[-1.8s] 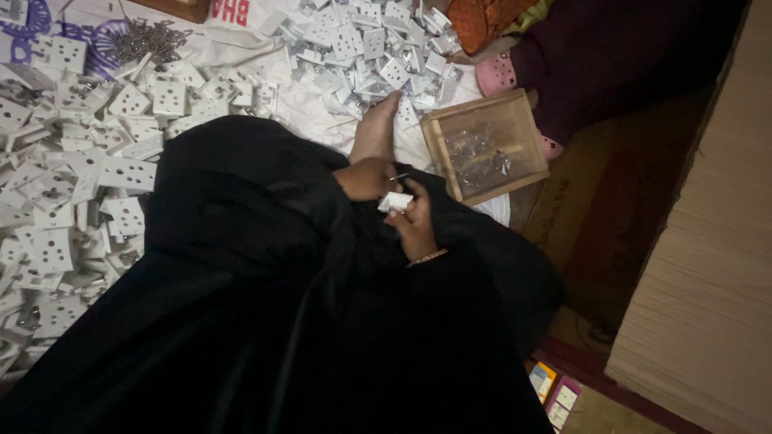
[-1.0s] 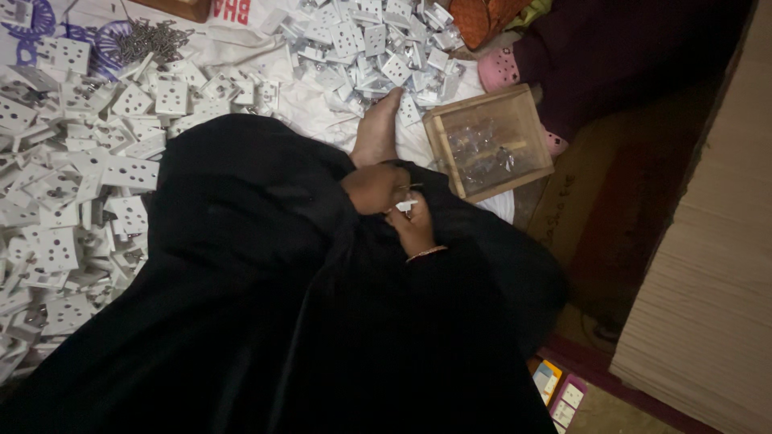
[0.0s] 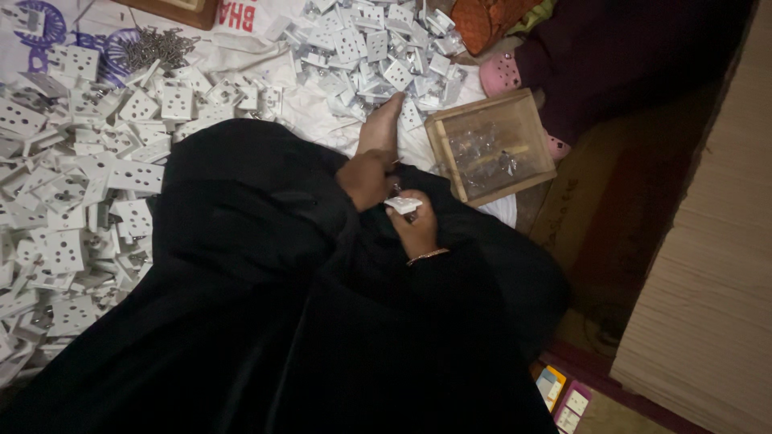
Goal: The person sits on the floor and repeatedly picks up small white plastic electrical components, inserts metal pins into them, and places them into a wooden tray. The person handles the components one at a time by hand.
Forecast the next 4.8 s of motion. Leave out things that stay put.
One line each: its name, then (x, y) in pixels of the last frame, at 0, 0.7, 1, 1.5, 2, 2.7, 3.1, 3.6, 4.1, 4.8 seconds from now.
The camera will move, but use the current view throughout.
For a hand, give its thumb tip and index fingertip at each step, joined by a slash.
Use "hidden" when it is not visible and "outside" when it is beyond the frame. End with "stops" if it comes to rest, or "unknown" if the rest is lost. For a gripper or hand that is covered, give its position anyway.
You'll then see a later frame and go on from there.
white plastic socket plate: (403, 205) (370, 128) hidden hidden hidden hidden hidden (289, 110) stops
small screwdriver: (393, 163) (337, 108) (313, 84) (304, 89) (295, 94) (303, 100) (307, 104) hidden hidden hidden
small clear plastic wrapper: hidden (394, 213) (393, 205) (393, 201) (381, 216) (383, 210) (407, 202) hidden hidden hidden
left hand: (393, 183)/(395, 167) (367, 119)/(361, 124) (317, 96)/(306, 104) (270, 100)/(257, 95) (287, 100)/(280, 103) (277, 104)/(276, 103) (295, 110)/(294, 112) (410, 108)/(408, 89) (397, 94)/(396, 98) (398, 99)/(397, 99)
right hand: (390, 210)/(401, 196) (381, 212)/(388, 210) (388, 209)/(388, 195) (390, 205)/(391, 191) (388, 202)/(390, 182) (393, 209)/(390, 182) (418, 188)/(417, 183) (430, 168)/(423, 156) (435, 156)/(436, 154) (477, 159)/(484, 153)

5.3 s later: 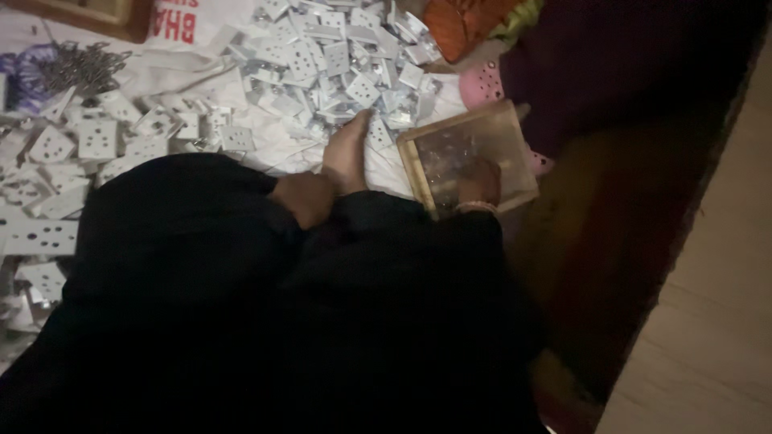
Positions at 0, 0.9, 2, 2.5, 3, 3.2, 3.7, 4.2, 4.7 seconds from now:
white plastic socket plate: (379, 134) (379, 134) (376, 174) (383, 210) (400, 231) (395, 237) (393, 236) (388, 207) (400, 224)
left hand: (365, 116)/(366, 120) (349, 104)/(362, 106) (373, 177)/(376, 150) (379, 143)/(380, 132) (378, 269)/(368, 233) (377, 284)/(368, 235) (374, 277)/(359, 251) (377, 235)/(355, 212) (384, 258)/(364, 250)
right hand: (464, 162)/(466, 161) (380, 139)/(377, 121) (386, 194)/(382, 191) (385, 217)/(389, 200) (412, 211)/(415, 198) (413, 213)/(413, 199) (453, 221)/(454, 206) (603, 250)/(607, 228) (546, 236)/(532, 211)

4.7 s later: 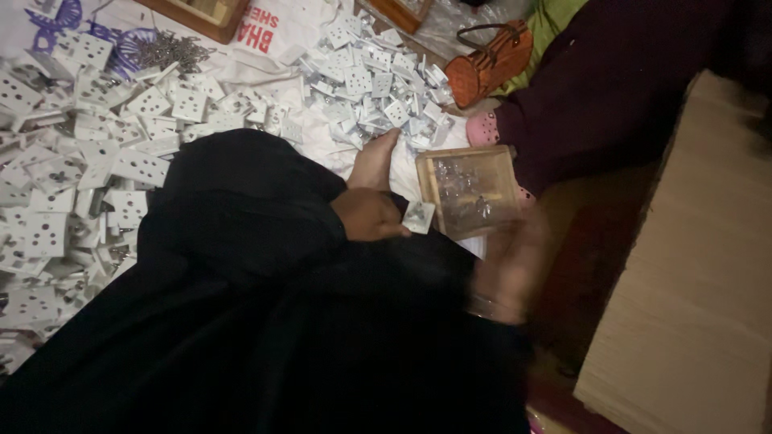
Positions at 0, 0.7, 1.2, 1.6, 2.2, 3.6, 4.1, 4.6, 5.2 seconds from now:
white plastic socket plate: (417, 217) (402, 233) (405, 232) (394, 233) (396, 231) (393, 230) (381, 235) (389, 229) (387, 236)
left hand: (407, 237)/(386, 234) (395, 251)/(383, 245) (397, 242)/(384, 248) (400, 247)/(399, 218) (399, 244)/(409, 214) (395, 244)/(403, 214) (391, 245)/(402, 215) (393, 240)/(403, 216) (391, 247)/(411, 222)
right hand: (536, 225)/(525, 210) (425, 222)/(406, 224) (426, 224)/(406, 219) (413, 224)/(398, 220) (414, 223)/(398, 220) (411, 222)/(395, 221) (390, 224)/(374, 222) (403, 220)/(391, 221) (402, 219)/(387, 220)

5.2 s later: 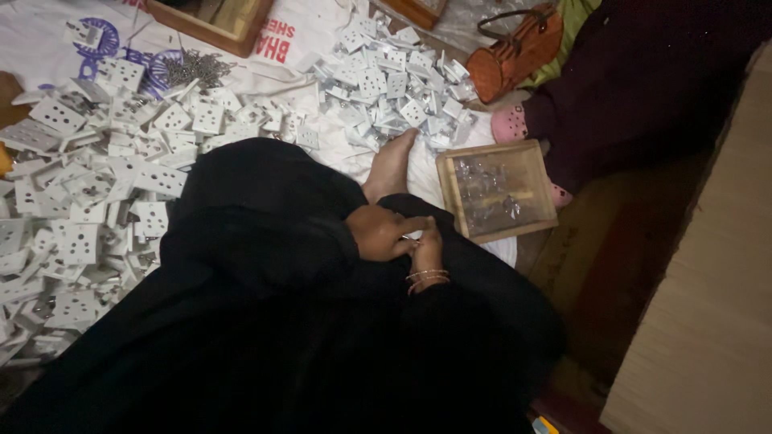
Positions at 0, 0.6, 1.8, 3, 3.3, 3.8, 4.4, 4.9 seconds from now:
white plastic socket plate: (413, 235) (415, 236) (403, 233) (400, 236) (414, 228) (407, 230) (400, 229) (395, 222)
small screwdriver: hidden hidden (404, 197) (384, 191) hidden hidden hidden (317, 123)
left hand: (413, 247)/(433, 221) (406, 246)/(424, 220) (400, 204)/(397, 199) (390, 195)/(383, 195) (407, 215)/(407, 195) (403, 231)/(406, 225) (317, 106)/(311, 108) (313, 143)/(300, 141)
right hand: (432, 217)/(416, 219) (431, 214)/(414, 213) (415, 216)/(394, 224) (402, 234)/(397, 204) (424, 220)/(410, 208) (412, 221)/(404, 207) (403, 218)/(402, 207) (392, 219)/(396, 203)

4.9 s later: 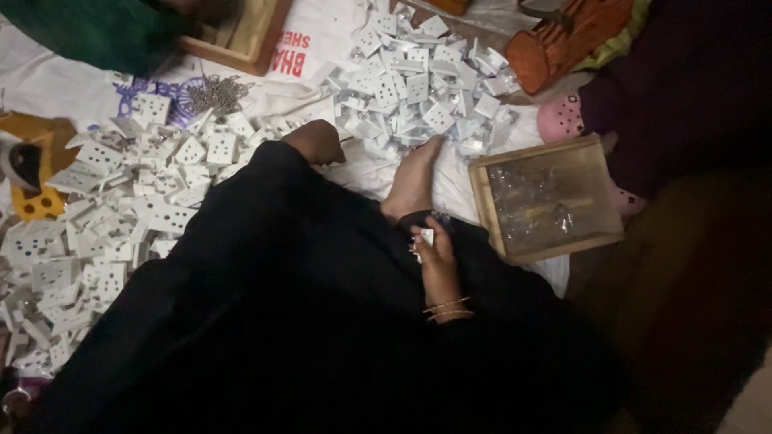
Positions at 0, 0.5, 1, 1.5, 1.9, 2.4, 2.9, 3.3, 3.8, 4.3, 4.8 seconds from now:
small screwdriver: (345, 140) (366, 160) (392, 186) (427, 220) (411, 209) (393, 195) (375, 182) hidden hidden hidden hidden
small clear plastic wrapper: (439, 221) (439, 224) (436, 216) (434, 234) (432, 251) (407, 258) (382, 265) (411, 248) (407, 256) (380, 280) (400, 281)
left hand: (341, 160)/(330, 158) (383, 135)/(370, 138) (422, 16)/outside (436, 249)/(425, 220) (424, 266)/(430, 243) (408, 233)/(410, 224) (381, 188)/(375, 178) (338, 149)/(324, 147) (204, 161)/(196, 161) (396, 156)/(395, 150) (406, 139)/(402, 132)
right hand: (419, 238)/(426, 219) (416, 239)/(424, 218) (410, 234)/(420, 212) (451, 229)/(438, 206) (440, 242)/(439, 211) (445, 231)/(441, 219) (408, 255)/(399, 254) (405, 256)/(412, 255) (407, 259)/(398, 253) (370, 285)/(371, 266) (422, 248)/(418, 238)

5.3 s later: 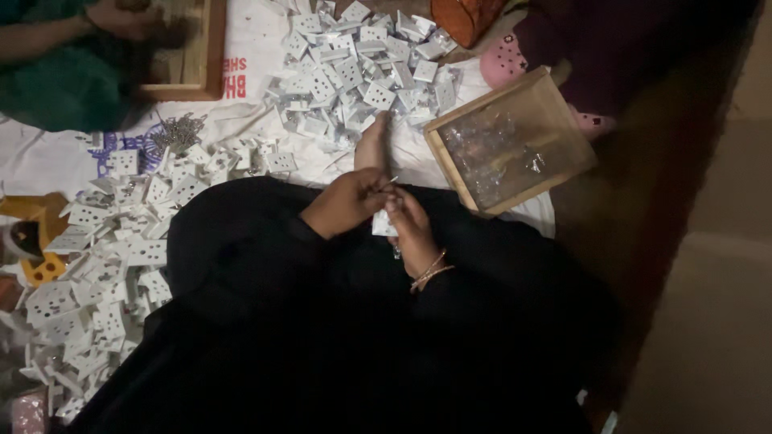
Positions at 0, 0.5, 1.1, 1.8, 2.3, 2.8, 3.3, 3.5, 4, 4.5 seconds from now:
white plastic socket plate: (384, 223) (398, 215) (396, 219) (400, 227) (407, 215) (395, 220) (395, 223) (395, 219) (393, 218) (390, 222)
small screwdriver: (391, 182) (379, 207) hidden hidden hidden (384, 216) (384, 216) (383, 216) (381, 220) (378, 224)
left hand: (389, 199)/(389, 193) (387, 245)/(364, 207) (399, 248)/(373, 239) (399, 245)/(382, 252) (395, 245)/(377, 259) (402, 255)/(368, 217) (402, 254)/(364, 222) (401, 250)/(364, 222) (398, 251)/(374, 244) (393, 243)/(374, 231)
right hand: (396, 201)/(387, 190) (414, 195)/(397, 193) (404, 196)/(393, 197) (415, 201)/(399, 207) (425, 190)/(399, 191) (407, 194)/(392, 206) (402, 194)/(392, 208) (403, 193)/(393, 207) (402, 192)/(390, 203) (405, 208)/(384, 207)

